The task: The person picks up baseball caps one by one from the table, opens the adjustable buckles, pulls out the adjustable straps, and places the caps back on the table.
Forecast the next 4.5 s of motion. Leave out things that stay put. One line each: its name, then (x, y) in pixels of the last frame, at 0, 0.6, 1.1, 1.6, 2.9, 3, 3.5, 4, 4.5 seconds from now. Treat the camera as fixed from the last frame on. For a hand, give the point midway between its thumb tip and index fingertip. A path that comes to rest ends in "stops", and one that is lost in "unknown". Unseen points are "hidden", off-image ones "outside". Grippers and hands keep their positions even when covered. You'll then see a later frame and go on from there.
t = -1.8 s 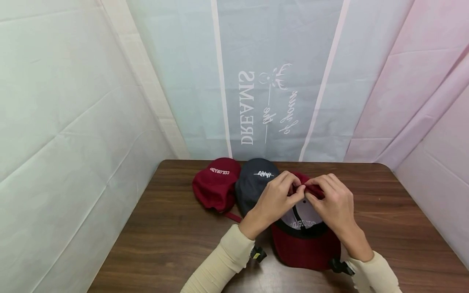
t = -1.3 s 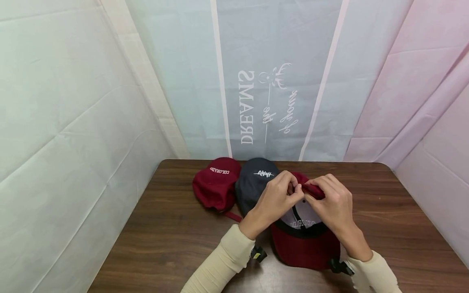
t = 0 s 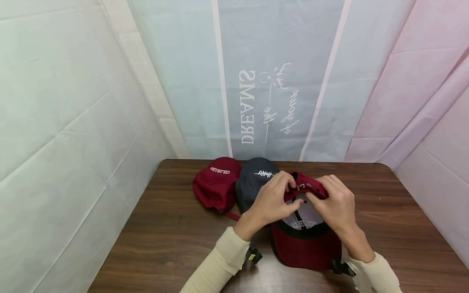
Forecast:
left hand: (301, 194) (298, 190) (298, 191) (296, 192) (294, 189) (296, 189) (296, 190) (293, 190) (290, 192)
right hand: (315, 188) (311, 188) (311, 192) (311, 191) (313, 182) (311, 184) (307, 188) stops

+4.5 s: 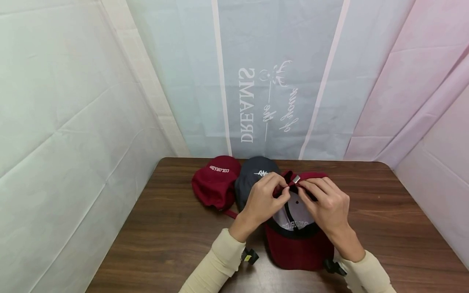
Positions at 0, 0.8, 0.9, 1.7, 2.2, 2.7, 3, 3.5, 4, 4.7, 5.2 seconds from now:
left hand: (290, 190) (283, 187) (283, 186) (295, 186) (295, 187) (292, 187) (289, 186) (281, 182) (287, 189) (285, 187) (293, 189)
right hand: (304, 186) (317, 180) (317, 180) (305, 188) (305, 190) (308, 188) (309, 187) (316, 183) stops

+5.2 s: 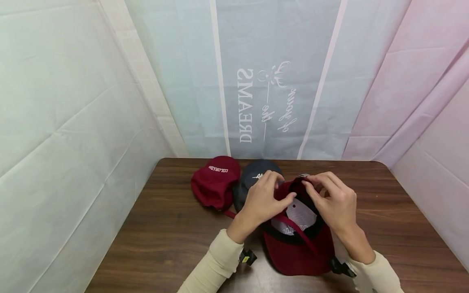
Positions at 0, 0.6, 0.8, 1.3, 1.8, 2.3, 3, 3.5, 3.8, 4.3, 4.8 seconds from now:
maroon Colorado baseball cap: (297, 225) (296, 228) (296, 228) (295, 225) (297, 219) (304, 194) (309, 170) (309, 182) (307, 187) (308, 193) (308, 193)
left hand: (291, 189) (283, 185) (282, 181) (277, 176) (279, 173) (286, 168) (301, 177) (311, 196) (315, 203) (310, 207) (297, 200)
right hand: (311, 182) (313, 192) (314, 197) (323, 215) (329, 216) (343, 195) (347, 177) (343, 181) (343, 185) (341, 190) (341, 190)

